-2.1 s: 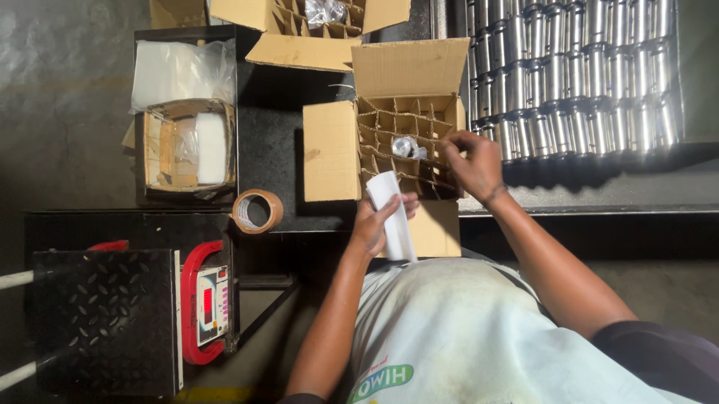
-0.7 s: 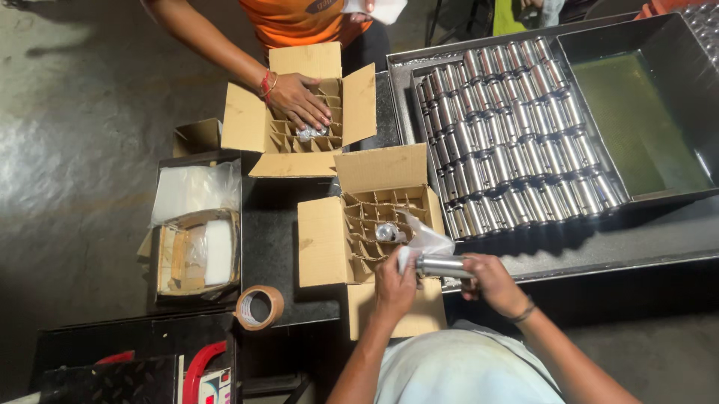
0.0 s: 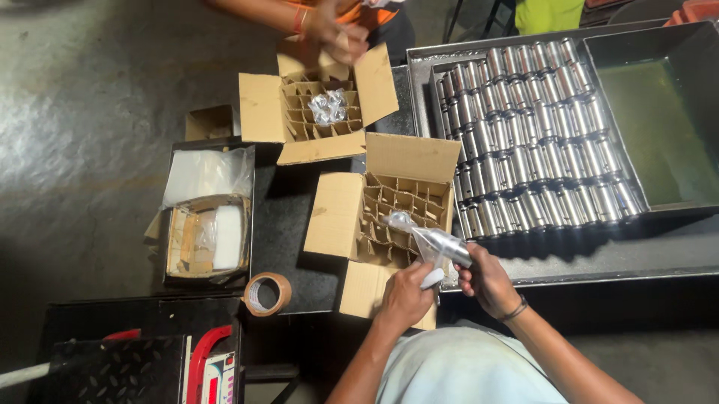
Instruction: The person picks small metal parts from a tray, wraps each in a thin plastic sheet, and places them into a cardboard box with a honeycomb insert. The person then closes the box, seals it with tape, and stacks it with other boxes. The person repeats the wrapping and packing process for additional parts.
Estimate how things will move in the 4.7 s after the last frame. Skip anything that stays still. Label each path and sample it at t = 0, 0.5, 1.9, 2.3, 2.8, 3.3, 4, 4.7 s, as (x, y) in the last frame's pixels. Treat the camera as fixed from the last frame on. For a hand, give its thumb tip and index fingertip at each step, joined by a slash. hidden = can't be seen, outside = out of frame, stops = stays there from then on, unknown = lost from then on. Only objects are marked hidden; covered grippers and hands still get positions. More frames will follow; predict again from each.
cardboard box with honeycomb insert: (402, 222) (402, 222) (412, 231) (410, 234) (408, 229) (419, 229) stops
stack of thin plastic bags: (431, 277) (362, 272) (376, 269) (372, 270) (367, 272) (411, 289) (411, 277) (422, 261)
shiny metal cylinder: (448, 247) (453, 300) (416, 250) stops
clear plastic bag: (429, 247) (444, 301) (421, 252) stops
clear plastic bag: hidden hidden hidden hidden hidden hidden (445, 277) (450, 261)
left hand: (431, 280)/(435, 266) (375, 266)/(374, 266) (383, 272)/(376, 270) (379, 273)/(373, 270) (376, 272)/(371, 269) (406, 268)/(410, 260) (430, 255)/(428, 251) (435, 261)/(432, 258)
right hand: (463, 250)/(455, 256) (455, 302)/(446, 283) (455, 293)/(458, 274) (430, 253)/(445, 237) (395, 256)/(427, 225) (420, 273)/(424, 266) (453, 279)/(444, 255) (461, 262)/(457, 230)

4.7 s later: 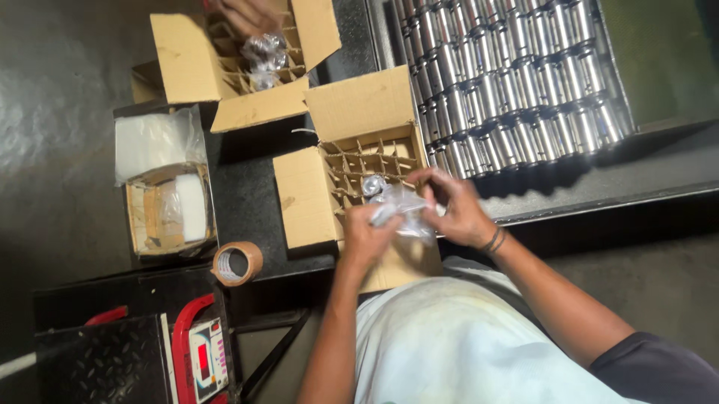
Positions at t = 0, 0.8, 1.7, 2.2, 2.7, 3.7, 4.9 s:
stack of thin plastic bags: (383, 213) (398, 209) (389, 241) (413, 193) (399, 216) (392, 219) (399, 214)
clear plastic bag: (409, 213) (385, 203) (374, 161) stops
left hand: (397, 213)/(394, 209) (404, 204)/(412, 201) (393, 237)/(396, 232) (352, 193)/(397, 180) (394, 191)/(402, 188) (388, 199)/(393, 185) (427, 211)/(427, 211)
right hand: (422, 212)/(419, 176) (423, 200)/(415, 193) (396, 207)/(395, 197) (443, 219)/(445, 211) (442, 175)/(449, 146) (407, 205)/(411, 192) (432, 215)/(423, 187)

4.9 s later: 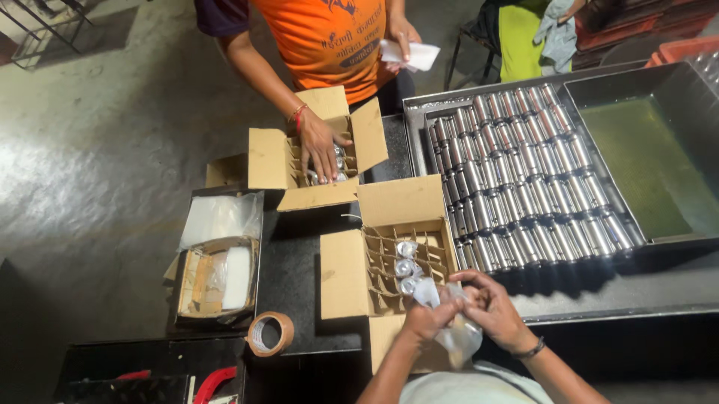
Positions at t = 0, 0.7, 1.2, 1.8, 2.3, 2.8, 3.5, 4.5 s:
stack of thin plastic bags: (429, 301) (433, 294) (447, 314) (370, 290) (380, 298) stops
shiny metal cylinder: hidden (511, 246) (473, 311) (481, 287) (430, 269) stops
clear plastic bag: (458, 325) (447, 281) (429, 289) (467, 269) (427, 270) stops
left hand: (456, 300)/(456, 300) (436, 298)/(431, 293) (444, 321)/(453, 310) (391, 296)/(376, 301) (388, 306)/(375, 300) (387, 312)/(376, 301) (388, 305)/(374, 303) (387, 305)/(377, 301)
right hand: (461, 302)/(453, 275) (517, 260)/(530, 273) (469, 311)/(468, 292) (475, 298)/(485, 273) (430, 276)/(432, 266) (518, 200)/(493, 192) (454, 311)/(458, 310) (416, 328)/(416, 314)

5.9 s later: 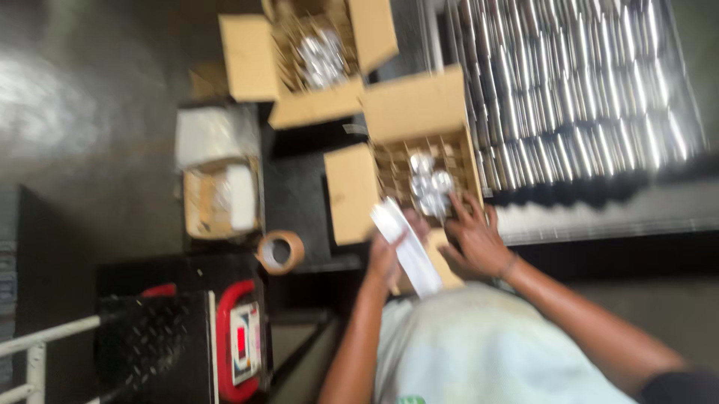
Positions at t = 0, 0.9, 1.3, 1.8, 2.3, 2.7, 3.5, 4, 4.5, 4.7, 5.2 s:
stack of thin plastic bags: (406, 247) (433, 202) (439, 196) (435, 211) (434, 199) (428, 207) (434, 203) (413, 215) (387, 207) (384, 209) (417, 224)
shiny metal cylinder: hidden hidden hidden hidden hidden hidden (492, 126) (480, 236) (411, 181) stops
clear plastic bag: hidden (481, 204) (484, 196) (511, 175) (486, 229) (473, 233) (453, 205) (467, 230) (408, 183) stops
left hand: (407, 229)/(412, 218) (455, 201)/(453, 195) (447, 203)/(452, 197) (447, 206)/(450, 193) (450, 215)/(452, 218) (449, 217)/(446, 212) (441, 209)/(432, 203) (433, 201)/(439, 199) (401, 208)/(395, 206) (402, 210)/(395, 206) (411, 207)/(418, 191)
right hand: (441, 247)/(451, 230) (483, 190)/(478, 202) (499, 181)/(493, 188) (523, 179)/(517, 183) (486, 213)/(493, 219) (483, 217)/(490, 214) (505, 137)/(511, 160) (480, 215)/(462, 214) (414, 192)/(409, 177) (417, 175)/(428, 161) (427, 203)/(434, 198)

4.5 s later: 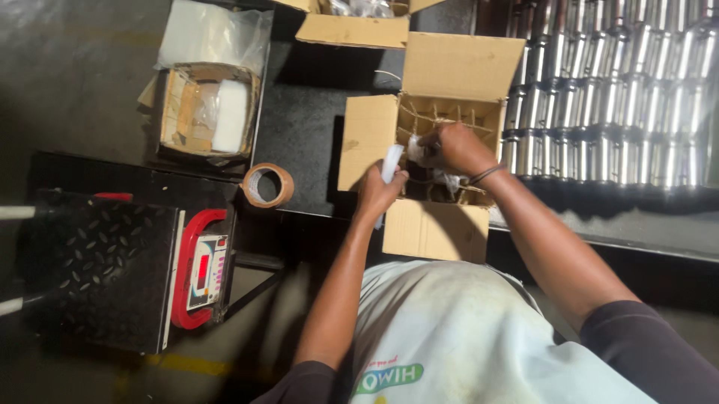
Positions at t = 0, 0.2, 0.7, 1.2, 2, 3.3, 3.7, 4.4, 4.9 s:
stack of thin plastic bags: (390, 168) (387, 170) (417, 193) (434, 183) (422, 165) (380, 219) (376, 209) hidden hidden
shiny metal cylinder: hidden hidden hidden hidden (529, 161) (449, 173) (426, 164) hidden hidden
clear plastic bag: hidden hidden hidden (467, 191) (441, 168) (433, 162) (423, 165) hidden hidden
clear plastic bag: hidden hidden hidden hidden hidden hidden hidden (428, 176) (465, 175)
left hand: (404, 173)/(397, 170) (406, 175)/(398, 170) (416, 175)/(427, 160) (444, 175)/(448, 172) (439, 174)/(429, 179) (363, 177)/(365, 185) (366, 181)/(367, 178) (427, 177)/(415, 189) (441, 181)/(432, 180)
right hand: (423, 160)/(421, 144) (428, 144)/(442, 133) (439, 173)/(446, 171) (483, 179)/(476, 189) (500, 176)/(514, 157) (441, 190)/(446, 169) (422, 161)/(432, 147) (443, 196)/(443, 173) (487, 159)/(492, 137)

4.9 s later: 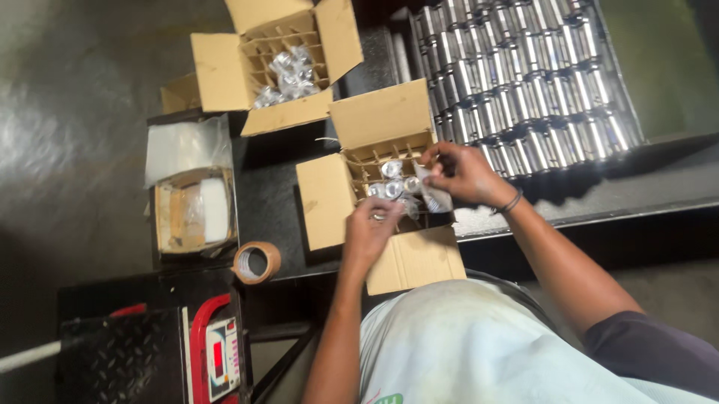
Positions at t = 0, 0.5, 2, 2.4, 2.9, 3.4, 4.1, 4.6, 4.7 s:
stack of thin plastic bags: (215, 210) (215, 210) (215, 210) (215, 210) (215, 210) (227, 196) (228, 194) (257, 197) (280, 208)
shiny metal cylinder: hidden (490, 152) (410, 215) (392, 225) (385, 224) stops
clear plastic bag: (420, 198) (392, 198) (398, 213) (394, 225) (385, 225) stops
left hand: (398, 211)/(392, 211) (378, 203)/(375, 211) (377, 234)/(370, 218) (386, 243)/(384, 222) (225, 206)/(212, 201) (237, 208)/(214, 203) (235, 205)/(227, 207) (245, 197)/(242, 195) (268, 201)/(265, 199)
right hand: (431, 179)/(430, 158) (475, 134)/(501, 123) (410, 228)/(418, 202) (416, 240)/(410, 212) (434, 232)/(435, 211) unknown

